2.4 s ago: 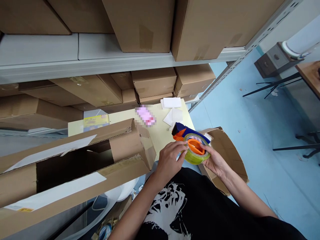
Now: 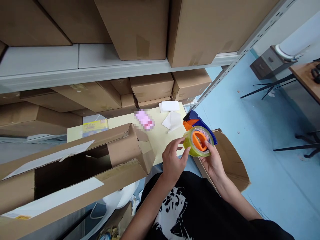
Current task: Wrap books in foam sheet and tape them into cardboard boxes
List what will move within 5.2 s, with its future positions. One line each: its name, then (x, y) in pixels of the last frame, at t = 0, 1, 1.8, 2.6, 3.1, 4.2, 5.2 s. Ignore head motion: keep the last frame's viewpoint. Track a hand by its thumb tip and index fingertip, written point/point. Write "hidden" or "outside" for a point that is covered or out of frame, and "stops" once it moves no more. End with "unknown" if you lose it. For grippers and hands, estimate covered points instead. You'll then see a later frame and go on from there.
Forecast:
orange and blue tape dispenser with yellowish tape roll: (198, 136) (194, 137) (194, 136) (195, 136) (198, 141) (199, 145) (200, 145)
left hand: (187, 147)/(186, 139) (192, 147)/(195, 136) (191, 146)/(198, 138) (201, 147)/(204, 132) (196, 149)/(202, 141) (199, 152)/(203, 146) (196, 153)/(202, 149)
right hand: (203, 140)/(203, 137) (200, 143)/(192, 140) (201, 142)/(193, 140) (201, 140)/(194, 139) unknown

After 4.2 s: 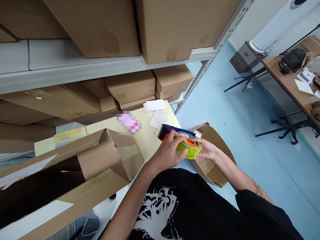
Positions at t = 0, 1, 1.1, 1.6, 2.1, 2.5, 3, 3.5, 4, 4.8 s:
orange and blue tape dispenser with yellowish tape roll: (184, 143) (186, 143) (186, 143) (187, 133) (188, 128) (188, 129) (187, 128) (186, 131) (187, 132) (187, 140)
left hand: (183, 150)/(187, 144) (182, 152)/(187, 147) (179, 150)/(186, 147) (185, 143)/(183, 135) (179, 136)/(181, 136) (175, 131)/(177, 132) (184, 137)/(185, 126) (184, 144)/(186, 128) (180, 143)/(189, 131) (183, 135)/(187, 121)
right hand: (189, 141)/(185, 142) (191, 141)/(185, 142) (190, 141)/(184, 142) (193, 135)/(186, 134) (194, 131)/(191, 128) (194, 132)/(190, 128) (194, 133)/(187, 132) (194, 134)/(187, 133) (194, 137)/(187, 137) (192, 136)/(187, 138)

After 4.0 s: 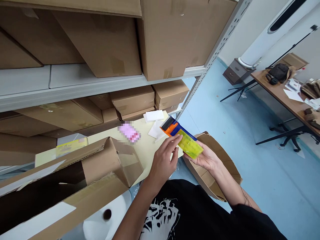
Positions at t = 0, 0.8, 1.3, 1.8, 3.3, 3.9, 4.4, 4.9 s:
orange and blue tape dispenser with yellowish tape roll: (183, 138) (184, 146) (186, 146) (188, 143) (178, 143) (178, 142) (179, 144) (177, 145)
left hand: (176, 148)/(184, 136) (177, 139)/(180, 126) (180, 159)/(182, 129) (182, 153)/(180, 143) (170, 132)/(176, 130) (171, 139)/(175, 138) (176, 137)/(182, 130) (173, 139)/(179, 135)
right hand: (190, 143)/(184, 143) (188, 143)/(183, 145) (190, 139)/(183, 142) (197, 121)/(183, 133) (178, 137)/(184, 120) (177, 137)/(188, 122) (176, 140)/(185, 123) (172, 144)/(185, 123)

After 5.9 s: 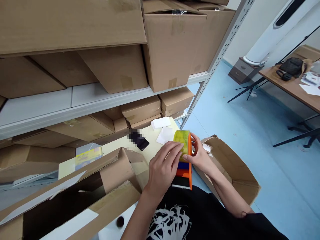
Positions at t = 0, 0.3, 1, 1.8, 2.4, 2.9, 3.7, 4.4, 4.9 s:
orange and blue tape dispenser with yellowish tape roll: (183, 157) (183, 159) (184, 154) (189, 154) (188, 153) (188, 151) (188, 151) (186, 150) (185, 150)
left hand: (178, 153)/(185, 146) (178, 153)/(184, 147) (175, 146)/(176, 139) (183, 147)/(189, 149) (181, 145)/(186, 150) (182, 145)/(190, 147) (181, 145)/(184, 151) (182, 142)/(182, 150) (181, 144)/(184, 149)
right hand: (181, 156)/(188, 133) (180, 157)/(186, 135) (187, 152)/(193, 129) (191, 154)/(193, 128) (187, 155)/(195, 129) (190, 154)/(195, 128) (189, 154)/(195, 128) (186, 153)/(193, 127) (185, 153)/(193, 127)

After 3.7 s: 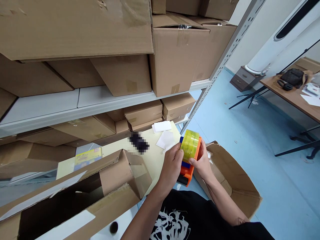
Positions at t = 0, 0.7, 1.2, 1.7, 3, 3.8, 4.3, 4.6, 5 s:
left hand: (181, 150)/(184, 156) (182, 147)/(182, 155) (182, 149)/(184, 154) (179, 152)/(183, 153) (182, 154)/(184, 153) (184, 152)/(186, 148) (185, 151)/(188, 146) (185, 149)/(187, 147) (180, 146)/(181, 138)
right hand: (189, 159)/(196, 134) (186, 158)/(194, 132) (185, 158)/(194, 132) (182, 157)/(194, 131) (184, 155)/(194, 133) (187, 154)/(191, 133) (195, 148)/(188, 135) (194, 148)/(189, 135) (193, 149)/(192, 134)

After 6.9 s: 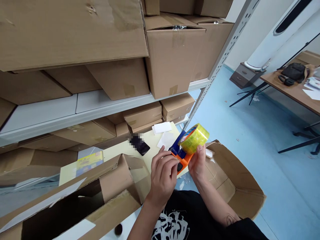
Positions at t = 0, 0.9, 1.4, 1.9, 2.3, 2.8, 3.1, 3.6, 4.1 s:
orange and blue tape dispenser with yellowish tape roll: (189, 147) (177, 150) (168, 152) (162, 155) (161, 160) (179, 151) (177, 146) (149, 166) (147, 175)
left hand: (174, 161)/(179, 162) (157, 153)/(157, 155) (149, 145)/(149, 148) (137, 140)/(133, 143) (126, 140)/(120, 144) (43, 179)/(30, 165) (16, 211)/(1, 193) (44, 206)/(35, 184) (141, 196)/(132, 167)
right hand: (198, 144)/(198, 134) (208, 143)/(184, 137) (187, 144)/(171, 146) (186, 147)/(168, 147) (184, 147)/(165, 148) (193, 146)/(182, 147) (188, 142)/(175, 143) (169, 150)/(154, 153) (179, 162)/(157, 164)

